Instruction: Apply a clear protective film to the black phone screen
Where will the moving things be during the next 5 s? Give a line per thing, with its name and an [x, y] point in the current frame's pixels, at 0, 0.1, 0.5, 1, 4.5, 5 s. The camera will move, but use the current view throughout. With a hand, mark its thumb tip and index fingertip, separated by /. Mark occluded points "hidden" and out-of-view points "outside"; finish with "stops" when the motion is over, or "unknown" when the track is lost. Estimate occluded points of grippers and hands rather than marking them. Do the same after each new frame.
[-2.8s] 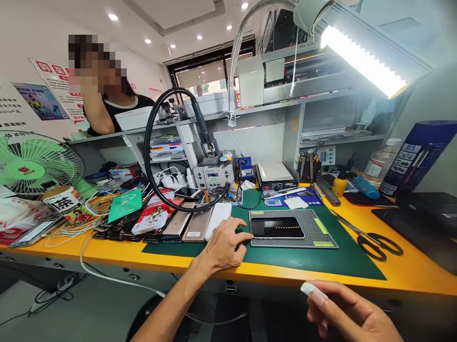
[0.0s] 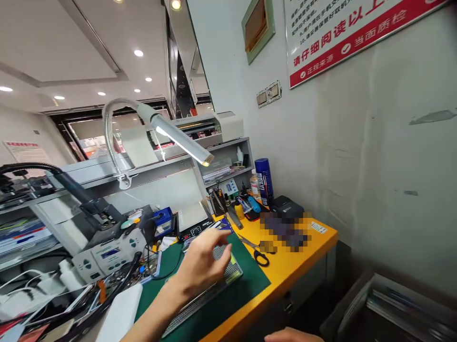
left hand: [227, 245]/[231, 235] [243, 224]/[244, 214] [273, 171]/[265, 169] [260, 179]/[254, 177] unknown

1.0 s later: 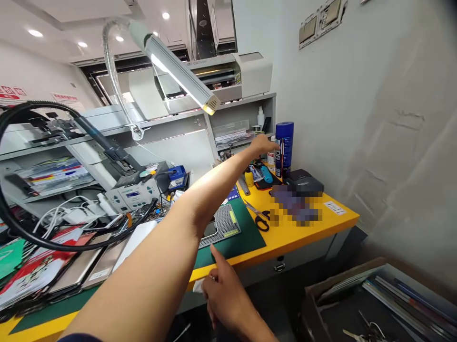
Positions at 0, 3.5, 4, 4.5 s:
blue spray can: [283, 149] hidden hidden [67, 331]
small white cleaning wipe: [200, 285] hidden hidden [275, 186]

